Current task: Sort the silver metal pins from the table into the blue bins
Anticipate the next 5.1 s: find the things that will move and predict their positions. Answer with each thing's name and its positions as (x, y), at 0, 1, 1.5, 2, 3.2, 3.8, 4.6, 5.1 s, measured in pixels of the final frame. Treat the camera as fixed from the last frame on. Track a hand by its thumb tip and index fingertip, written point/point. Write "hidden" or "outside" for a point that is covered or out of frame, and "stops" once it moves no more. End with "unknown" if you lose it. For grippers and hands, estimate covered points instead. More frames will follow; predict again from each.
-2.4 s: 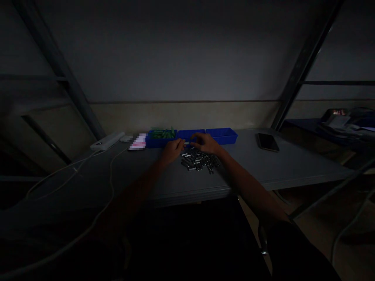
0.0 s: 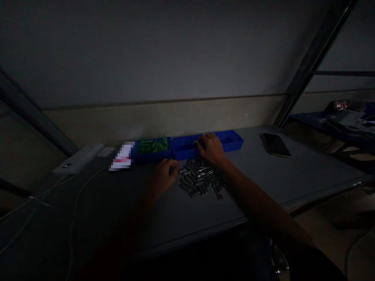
left hand: (179, 167)/(180, 166) (180, 167)/(179, 169) (178, 166)/(179, 166) (177, 169)/(180, 170) (177, 170)/(180, 173) (175, 169)/(178, 172) (177, 166)/(178, 166) (181, 173)/(182, 174)
right hand: (196, 144)/(198, 144) (195, 143)/(196, 143) (194, 159)/(193, 161) (193, 156)/(190, 152) (183, 179)/(183, 174) (185, 178)/(183, 176) (186, 174)/(184, 166) (185, 178)/(186, 172)

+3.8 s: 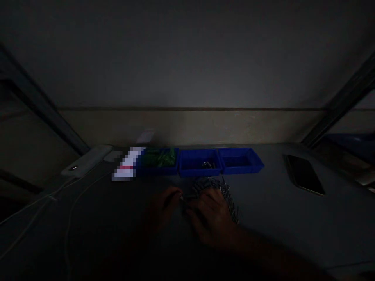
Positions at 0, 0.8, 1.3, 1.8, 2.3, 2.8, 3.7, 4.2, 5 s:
silver metal pin: (182, 198) (185, 192) (188, 198) (204, 178) (214, 165) hidden hidden hidden hidden
left hand: (180, 193)/(183, 195) (182, 192)/(184, 189) (186, 202)/(187, 200) (188, 197)/(189, 191) (188, 190)/(188, 184) (193, 188)/(195, 179) (186, 188)/(186, 178) (189, 192)/(187, 186) (187, 190)/(187, 185)
right hand: (189, 212)/(188, 208) (192, 202)/(191, 190) (190, 206)/(192, 197) (206, 183)/(205, 177) (212, 172)/(209, 164) (203, 178)/(201, 171) (194, 187)/(193, 181) (191, 191)/(190, 187) (190, 190)/(192, 186)

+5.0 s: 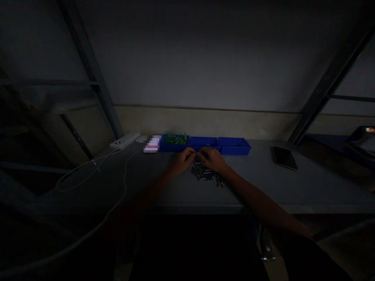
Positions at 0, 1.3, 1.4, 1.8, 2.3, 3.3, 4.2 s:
silver metal pin: (196, 154) (217, 137) hidden hidden hidden hidden hidden
silver metal pin: hidden hidden hidden (195, 155) (195, 152) (213, 137) hidden
left hand: (195, 156)/(195, 155) (194, 162)/(197, 160) (194, 162)/(196, 161) (194, 156)/(193, 156) (194, 151)/(192, 152) (196, 163)/(199, 162) (195, 157)/(195, 159)
right hand: (197, 155)/(198, 155) (217, 137)/(216, 136) (215, 138)/(214, 138) (197, 154)/(196, 152) (195, 153)/(197, 153) (210, 140)/(211, 138) (199, 154)/(199, 153)

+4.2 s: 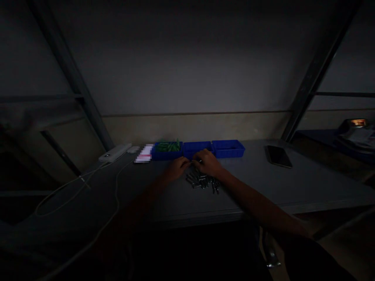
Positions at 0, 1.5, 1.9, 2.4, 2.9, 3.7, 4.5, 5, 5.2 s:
silver metal pin: (192, 162) (196, 145) hidden hidden hidden hidden hidden hidden hidden
left hand: (190, 164)/(190, 166) (191, 165)/(192, 165) (191, 179)/(192, 176) (188, 176)/(189, 174) (185, 160)/(183, 162) (184, 156)/(183, 163) (191, 186)/(189, 180) (187, 165)/(187, 165) (184, 158)/(185, 157)
right hand: (193, 160)/(193, 159) (197, 146)/(197, 146) (199, 147)/(202, 146) (196, 151)/(199, 152) (187, 164)/(185, 160) (187, 159)/(188, 161) (204, 148)/(204, 149) (197, 150)/(196, 148) (187, 161)/(185, 156)

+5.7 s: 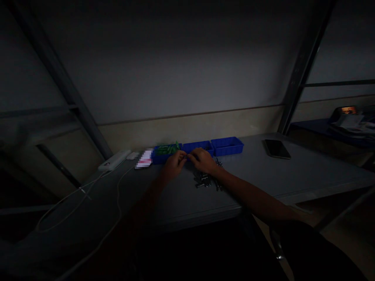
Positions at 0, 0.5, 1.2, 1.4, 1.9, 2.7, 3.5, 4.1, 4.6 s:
left hand: (186, 159)/(187, 156) (185, 157)/(187, 156) (185, 155)/(186, 159) (187, 157)/(187, 154) (185, 156)/(187, 158) (193, 177)/(196, 176) (186, 158)/(187, 161) (180, 154)/(184, 151) (180, 154)/(183, 149)
right hand: (188, 156)/(189, 158) (188, 158)/(188, 156) (188, 157)/(188, 157) (188, 155)/(189, 159) (188, 157)/(187, 152) (205, 147)/(207, 147) (189, 160)/(187, 154) (188, 158)/(189, 157) (188, 157)/(190, 158)

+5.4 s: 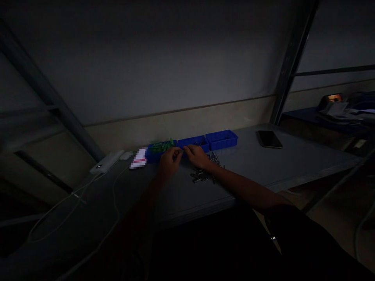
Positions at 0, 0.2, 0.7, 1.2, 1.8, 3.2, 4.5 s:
left hand: (182, 153)/(182, 152) (180, 152)/(181, 153) (181, 153)/(181, 151) (180, 152)/(181, 154) (180, 153)/(181, 152) (189, 169)/(189, 169) (180, 152)/(182, 156)
right hand: (184, 148)/(185, 154) (182, 153)/(183, 152) (183, 152)/(184, 155) (183, 153)/(183, 154) (183, 154)/(183, 154) (195, 146)/(197, 146) (184, 155)/(183, 151)

